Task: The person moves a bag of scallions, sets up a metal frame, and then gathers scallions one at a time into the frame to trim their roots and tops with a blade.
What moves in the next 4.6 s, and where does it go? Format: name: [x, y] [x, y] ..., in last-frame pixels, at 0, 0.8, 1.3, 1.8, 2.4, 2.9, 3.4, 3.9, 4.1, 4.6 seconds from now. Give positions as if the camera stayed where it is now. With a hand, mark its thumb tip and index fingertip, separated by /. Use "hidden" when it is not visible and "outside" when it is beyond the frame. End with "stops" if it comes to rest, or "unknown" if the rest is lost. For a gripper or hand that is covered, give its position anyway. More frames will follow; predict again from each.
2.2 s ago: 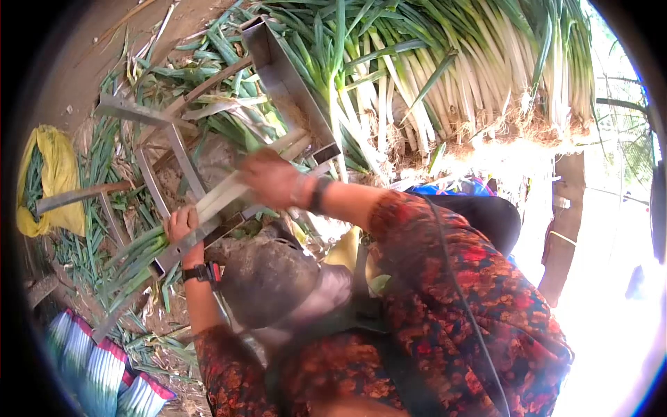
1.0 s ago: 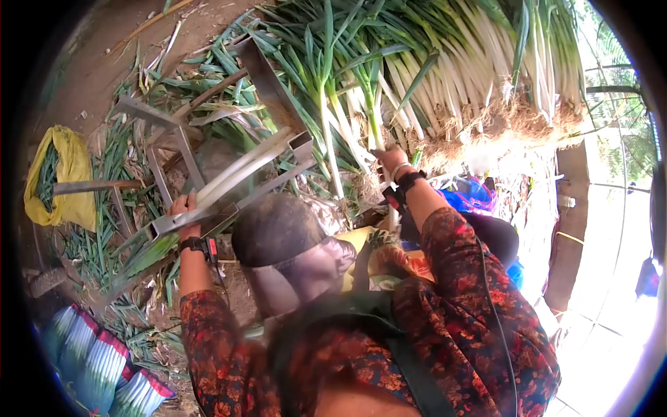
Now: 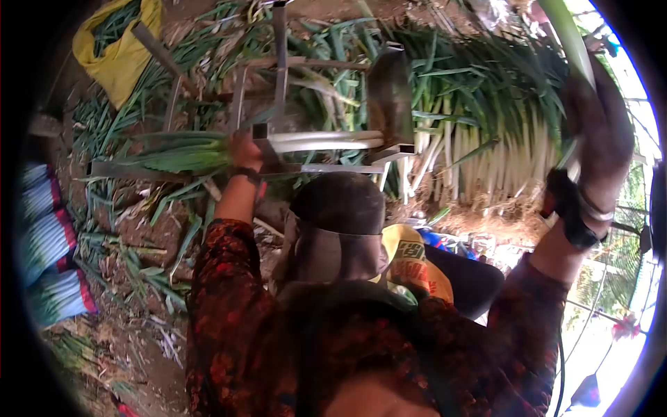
long scallion: [568, 36] [277, 124] [287, 131] [287, 131] [287, 131] [287, 131] [287, 131] [287, 131] hidden hidden
long scallion: hidden hidden hidden [452, 147] [418, 169] [492, 190] [524, 163] [233, 61] [261, 112] [270, 118]
left hand: [261, 139]/[255, 129] [271, 128]/[262, 116] [266, 132]/[265, 127] [263, 124]/[254, 126] [264, 124]/[254, 127] [269, 125]/[261, 126] [266, 126]/[258, 119] [270, 123]/[262, 126] [270, 123]/[260, 125] [268, 120]/[264, 108]
right hand: [582, 86]/[583, 51] [311, 124]/[312, 114] [348, 177]/[349, 167] [447, 168]/[450, 176] [393, 209]/[392, 214] [501, 221]/[506, 222] [515, 249]/[529, 235] [297, 81]/[298, 66] [310, 121]/[308, 107] [335, 130]/[342, 114]

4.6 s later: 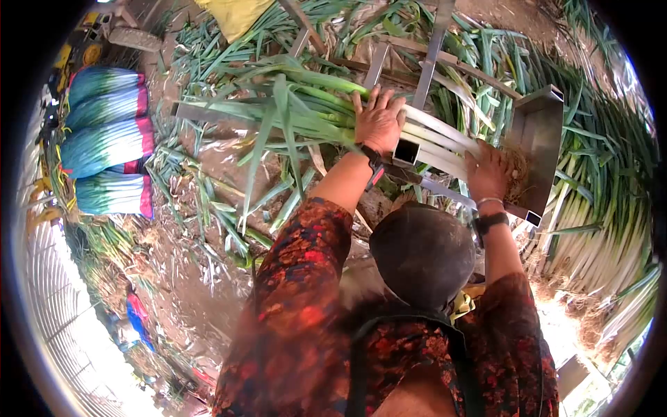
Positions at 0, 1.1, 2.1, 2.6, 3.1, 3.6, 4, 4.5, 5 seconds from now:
long scallion: [401, 108] [381, 103] [414, 120] [414, 120] [414, 120] [414, 120] [414, 120] [414, 120] hidden
long scallion: hidden hidden hidden hidden [584, 213] [547, 224] [568, 289] [516, 81] [400, 96]
left hand: [402, 115]/[401, 99] [272, 74]/[267, 76] [388, 123]/[400, 106] [397, 111]/[394, 105] [397, 110]/[392, 104] [399, 110]/[393, 103] [400, 111]/[397, 106] [396, 111]/[393, 109] [401, 113]/[398, 100]
right hand: [469, 156]/[482, 140] [469, 155]/[482, 140] [473, 159]/[483, 145] [567, 246]/[571, 242] [559, 241]/[564, 240] [536, 236]/[532, 239] [563, 323]/[554, 307] [513, 217]/[540, 169] [435, 118]/[441, 109]

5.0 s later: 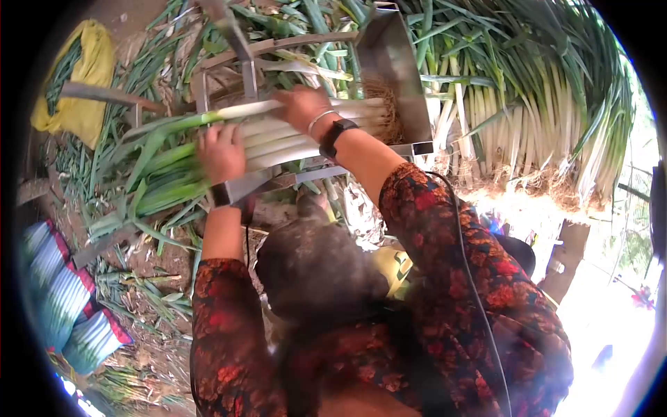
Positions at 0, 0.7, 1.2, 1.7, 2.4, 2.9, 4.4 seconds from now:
long scallion: [240, 111] [263, 111] [263, 111] [263, 111] [263, 111] hidden hidden
long scallion: hidden hidden [506, 120] [453, 159] [408, 69] [231, 104] [250, 106]
left hand: [241, 131]/[231, 121] [236, 127]/[231, 113] [236, 126]/[229, 113] [236, 126]/[230, 113] [235, 125]/[231, 117] [236, 123]/[232, 115] [230, 121]/[225, 102]
right hand: [272, 115]/[276, 101] [450, 158]/[446, 153] [504, 133]/[503, 136] [427, 186]/[425, 189] [427, 201]/[419, 176] [262, 103]/[263, 89] [482, 137]/[490, 140]

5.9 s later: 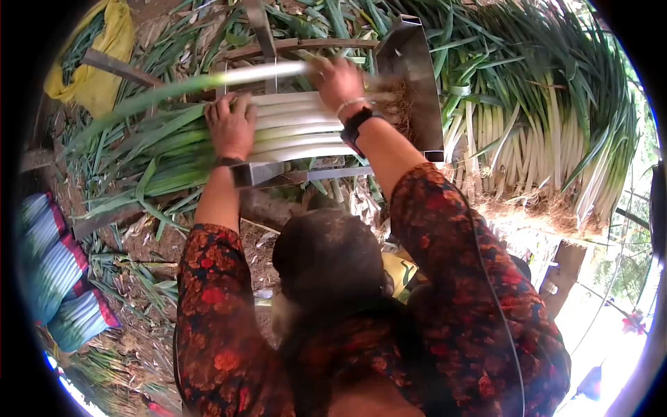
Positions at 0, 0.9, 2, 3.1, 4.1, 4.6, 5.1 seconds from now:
long scallion: [242, 75] [274, 89] [274, 89] hidden hidden hidden hidden
long scallion: hidden hidden [502, 113] [259, 85] stops
long scallion: hidden hidden hidden hidden [552, 127] [476, 129] outside
left hand: [253, 107]/[248, 95] [247, 105]/[247, 86] [251, 96]/[248, 86] [245, 98]/[248, 76] [240, 96]/[244, 75] [246, 98]/[246, 77] [253, 98]/[248, 77]
right hand: [311, 72]/[310, 58] [491, 159]/[491, 158] [493, 163]/[486, 158] [310, 79]/[307, 71] [545, 139]/[551, 140] [467, 151]/[463, 155] [419, 28]/[405, 10]

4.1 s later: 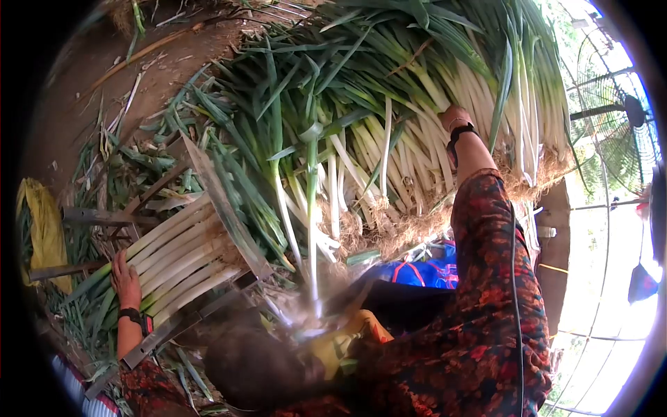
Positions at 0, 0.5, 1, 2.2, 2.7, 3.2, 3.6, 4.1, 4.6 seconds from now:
long scallion: [438, 96] [332, 175] [92, 209] [143, 218] stops
long scallion: hidden hidden hidden hidden [444, 115] [427, 120] [386, 177] [273, 247] [63, 273]
right hand: [437, 116]/[447, 110] [325, 213]/[328, 216] [80, 288]/[78, 258] [214, 110]/[216, 104] [455, 137]/[466, 133] [417, 151]/[432, 144] [377, 219]/[384, 221] [302, 341]/[295, 305] [99, 261]/[85, 247]

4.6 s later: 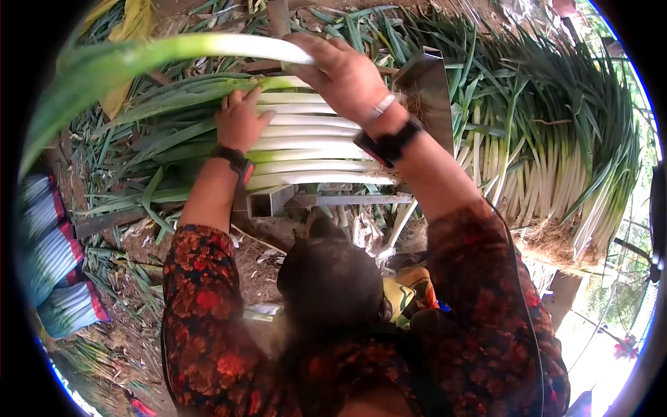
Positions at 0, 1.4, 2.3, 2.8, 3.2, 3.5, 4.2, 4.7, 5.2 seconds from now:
long scallion: [214, 45] [293, 73] [278, 77] [290, 79] [290, 79] [290, 79] [290, 79] hidden hidden
left hand: [270, 114]/[259, 90] [272, 72]/[264, 57] [140, 89]/[142, 89] [193, 81]/[185, 80] [226, 106]/[214, 87] [235, 224]/[220, 207] [232, 393]/[223, 386] [195, 382]/[184, 370] [529, 224]/[528, 214]
right hand: [306, 72]/[300, 44] [338, 85]/[356, 62] [340, 86]/[356, 66] [339, 86]/[355, 65] [337, 87]/[351, 63] [354, 100]/[361, 86] [571, 231]/[553, 212] [501, 275]/[495, 272] [516, 300]/[513, 300]

